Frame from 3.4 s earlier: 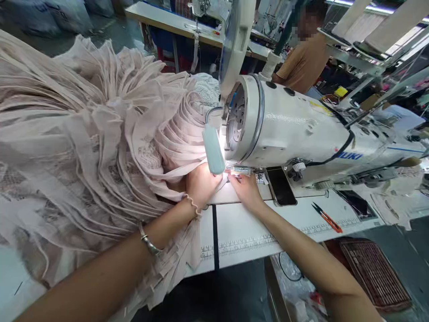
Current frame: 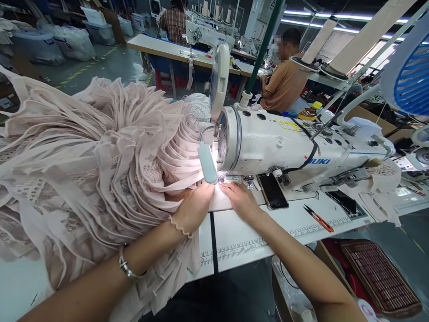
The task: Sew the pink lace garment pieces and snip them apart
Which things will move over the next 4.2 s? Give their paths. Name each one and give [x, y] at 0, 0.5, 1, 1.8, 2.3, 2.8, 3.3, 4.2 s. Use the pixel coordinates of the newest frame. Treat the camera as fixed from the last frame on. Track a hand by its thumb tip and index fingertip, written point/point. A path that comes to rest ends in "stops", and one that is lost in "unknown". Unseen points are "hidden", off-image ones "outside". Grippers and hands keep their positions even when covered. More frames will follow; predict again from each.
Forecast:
left hand: [210, 191]/[216, 196] [204, 197]/[213, 199] [208, 189]/[213, 188] [208, 195]/[212, 194] [212, 200]/[216, 193] [215, 211]/[212, 205] [199, 202]/[209, 200] [209, 174]/[212, 174]

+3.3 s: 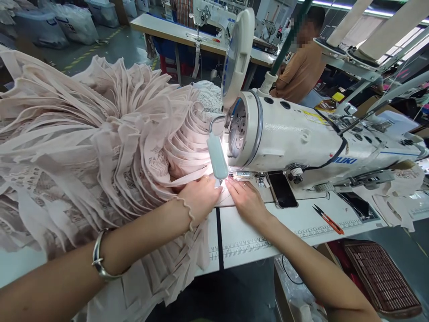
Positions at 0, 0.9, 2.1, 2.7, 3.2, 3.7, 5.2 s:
left hand: [205, 197]/[216, 195] [216, 168]/[219, 168] [217, 169]/[218, 169] [217, 170]/[216, 172] [218, 195]/[225, 194] [213, 186]/[217, 188] [218, 194]/[219, 197]
right hand: [235, 191]/[223, 181] [238, 190]/[224, 181] [242, 191]/[225, 179] [243, 191]/[227, 185] [237, 189]/[226, 184] [230, 191]/[223, 185] [229, 192]/[229, 196]

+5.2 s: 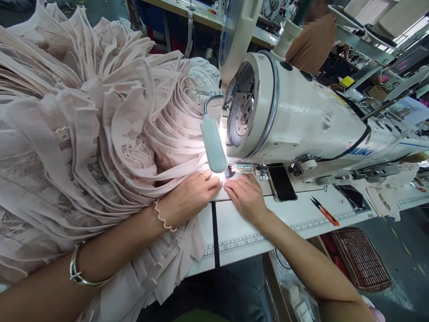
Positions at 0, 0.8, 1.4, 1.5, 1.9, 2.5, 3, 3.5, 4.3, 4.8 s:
left hand: [214, 188]/[215, 191] [216, 185]/[214, 189] [212, 188]/[215, 189] [208, 188]/[218, 186] [202, 186]/[220, 183] [212, 182]/[221, 178] [210, 180]/[211, 180] [206, 178]/[208, 182] unknown
right hand: [226, 185]/[226, 189] [233, 185]/[226, 186] [237, 188]/[222, 189] [237, 187]/[222, 189] [234, 187]/[220, 188] [235, 186]/[220, 181] [237, 186]/[220, 176] [235, 177]/[230, 179] [241, 179]/[225, 170] [240, 183]/[223, 176]

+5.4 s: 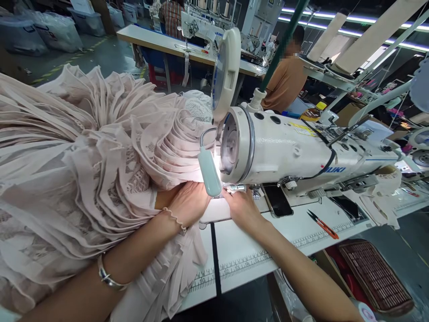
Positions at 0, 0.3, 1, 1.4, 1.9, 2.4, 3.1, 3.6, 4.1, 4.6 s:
pink lace garment piece: [214, 205] [215, 205] [192, 170] [184, 174] hidden hidden hidden hidden hidden hidden
pink lace garment piece: hidden hidden hidden [179, 213] [205, 202] [190, 201] [201, 202] [207, 212] [207, 209] [210, 209]
left hand: [212, 190]/[211, 196] [212, 190]/[211, 199] [205, 187]/[208, 186] [161, 275]/[159, 281] [198, 209]/[200, 216] [177, 272]/[176, 278] [201, 213]/[201, 217] [186, 216]/[205, 203] [184, 210]/[201, 201] [184, 211]/[205, 205]
right hand: [235, 201]/[220, 193] [236, 202]/[220, 195] [225, 199]/[222, 199] [216, 230]/[206, 227] [224, 207]/[217, 202] [214, 207]/[217, 204] [210, 206]/[218, 205] [252, 192]/[250, 188] [250, 192]/[245, 190] [238, 196]/[233, 196]

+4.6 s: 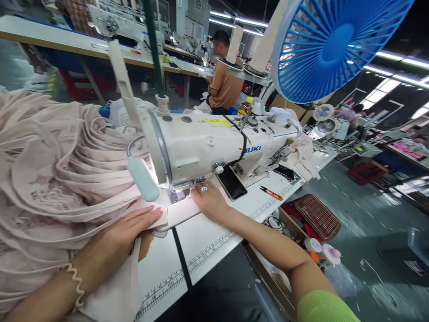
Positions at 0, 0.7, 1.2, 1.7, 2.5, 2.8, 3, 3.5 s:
pink lace garment piece: [168, 215] [178, 210] [167, 216] [153, 210] [152, 209] [171, 210] [172, 206] [167, 205]
left hand: [136, 227]/[160, 213] [167, 218]/[173, 204] [155, 213]/[167, 200] [169, 222]/[180, 207] [171, 221]/[179, 205] [164, 214]/[171, 211] [171, 215]/[175, 213] [174, 216]/[183, 203]
right hand: [195, 193]/[192, 195] [202, 198]/[194, 199] [182, 201]/[182, 201] [185, 201]/[184, 205] [182, 212]/[172, 202] [177, 212]/[174, 202] [184, 203]/[175, 202] [191, 199]/[177, 197]

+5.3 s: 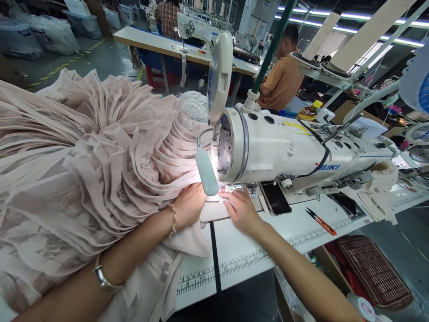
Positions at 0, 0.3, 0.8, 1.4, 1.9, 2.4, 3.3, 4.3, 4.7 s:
left hand: [207, 197]/[215, 193] [206, 198]/[217, 191] [211, 203]/[213, 201] [211, 209]/[208, 213] [212, 206]/[213, 207] [212, 205]/[213, 209] [200, 205]/[216, 202] [206, 193]/[212, 194] [207, 193]/[210, 186]
right hand: [227, 201]/[217, 194] [222, 202]/[217, 198] [231, 202]/[220, 197] [217, 208]/[217, 208] [224, 201]/[221, 204] [233, 209]/[218, 206] [230, 205]/[218, 208] [233, 202]/[217, 194] [234, 198]/[221, 191]

